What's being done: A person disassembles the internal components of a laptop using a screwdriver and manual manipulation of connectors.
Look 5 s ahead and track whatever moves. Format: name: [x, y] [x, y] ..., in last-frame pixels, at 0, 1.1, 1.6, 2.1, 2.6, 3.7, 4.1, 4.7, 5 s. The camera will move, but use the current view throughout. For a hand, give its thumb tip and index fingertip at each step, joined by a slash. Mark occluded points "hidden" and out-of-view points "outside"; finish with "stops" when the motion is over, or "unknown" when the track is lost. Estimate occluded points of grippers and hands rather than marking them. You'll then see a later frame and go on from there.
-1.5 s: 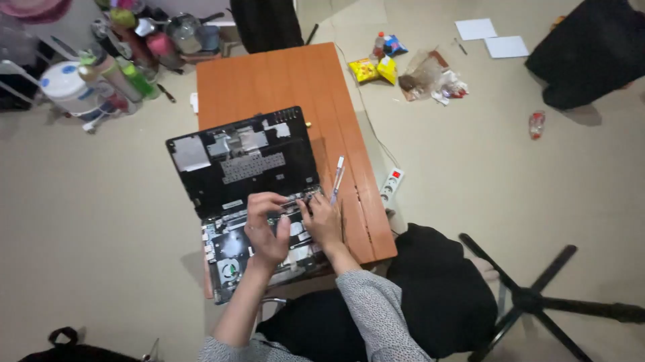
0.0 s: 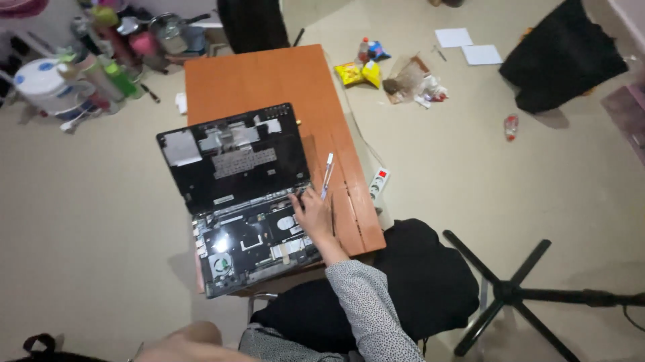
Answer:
left hand: [144, 306]/[151, 277] [243, 205]/[239, 195] [286, 210]/[289, 206] [296, 212]/[292, 207] stops

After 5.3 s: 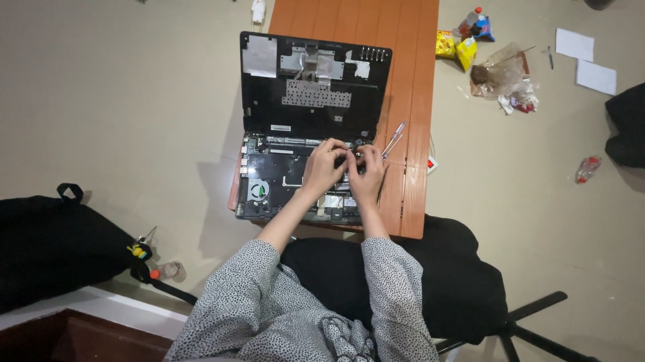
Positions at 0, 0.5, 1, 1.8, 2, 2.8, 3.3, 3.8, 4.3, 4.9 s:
left hand: [349, 162]/[348, 158] [349, 162]/[349, 158] [349, 164]/[349, 160] [350, 162]/[349, 158] [350, 162]/[348, 157] [347, 160]/[347, 159] [335, 159]/[338, 160] [335, 159]/[339, 163] [346, 164]/[346, 159] [346, 162]/[346, 159]

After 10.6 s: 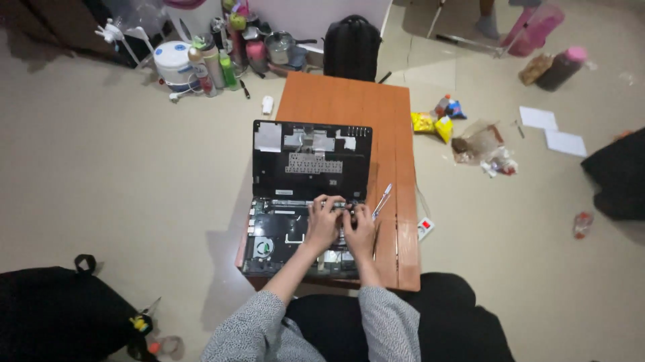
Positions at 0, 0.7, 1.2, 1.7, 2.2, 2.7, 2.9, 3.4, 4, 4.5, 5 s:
black screwdriver with blue cap: hidden hidden hidden hidden hidden [363, 206] [363, 205] [358, 209] [354, 212] [353, 215] [350, 210]
left hand: [340, 219]/[342, 218] [341, 220]/[342, 216] [340, 220]/[342, 218] [341, 220]/[340, 217] [342, 220]/[341, 219] [336, 216]/[345, 214] [329, 218]/[338, 215] [329, 218]/[336, 224] [323, 214]/[334, 213] [343, 223]/[342, 217] [341, 220]/[340, 219]

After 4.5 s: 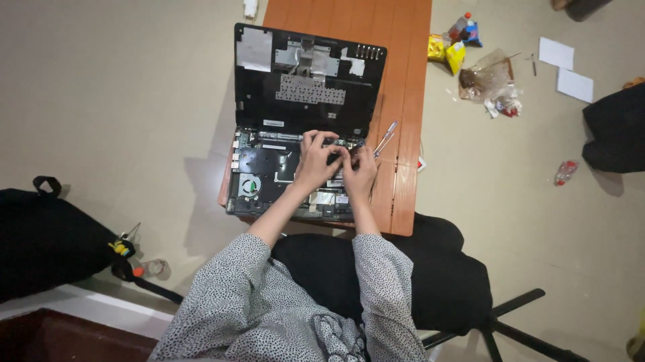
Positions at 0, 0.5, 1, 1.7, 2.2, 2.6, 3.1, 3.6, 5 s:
black screwdriver with blue cap: [354, 153] [352, 148] [352, 147] [371, 132] [386, 135] hidden hidden hidden [376, 126]
left hand: [341, 161]/[341, 154] [340, 158]/[339, 156] [339, 158]/[339, 156] [346, 161]/[342, 160] [342, 154]/[338, 154] [341, 152]/[338, 154] stops
right hand: [342, 149]/[350, 154] [345, 151]/[347, 149] [344, 151]/[346, 148] [363, 145]/[367, 142] [385, 148]/[393, 145] [394, 146]/[386, 151] [407, 159]/[415, 157] [393, 150]/[395, 140] [372, 133]/[372, 126]

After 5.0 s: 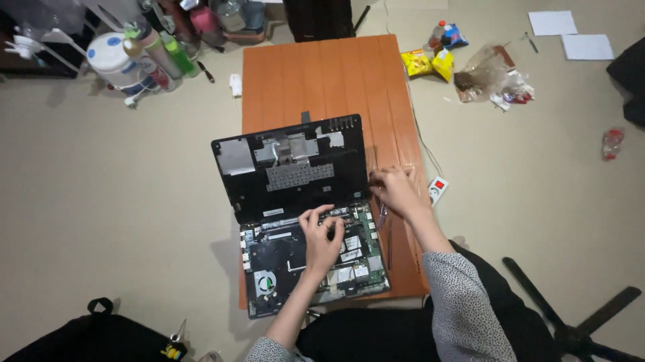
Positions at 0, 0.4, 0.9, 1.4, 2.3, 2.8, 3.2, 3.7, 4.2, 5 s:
left hand: [339, 222]/[341, 226] [340, 221]/[341, 224] [314, 220]/[325, 215] [305, 223]/[320, 215] [314, 221]/[325, 219] [318, 220]/[327, 218] [320, 218]/[325, 218] [347, 224]/[346, 217] [345, 224]/[345, 220] [320, 218]/[320, 214]
right hand: [371, 189]/[369, 182] [415, 187]/[413, 179] [408, 209]/[409, 203] [407, 207]/[409, 204] [411, 200]/[411, 208] [414, 199]/[414, 206] [416, 193]/[415, 196] [351, 209]/[352, 206] [351, 215]/[352, 214] [342, 232]/[343, 224]

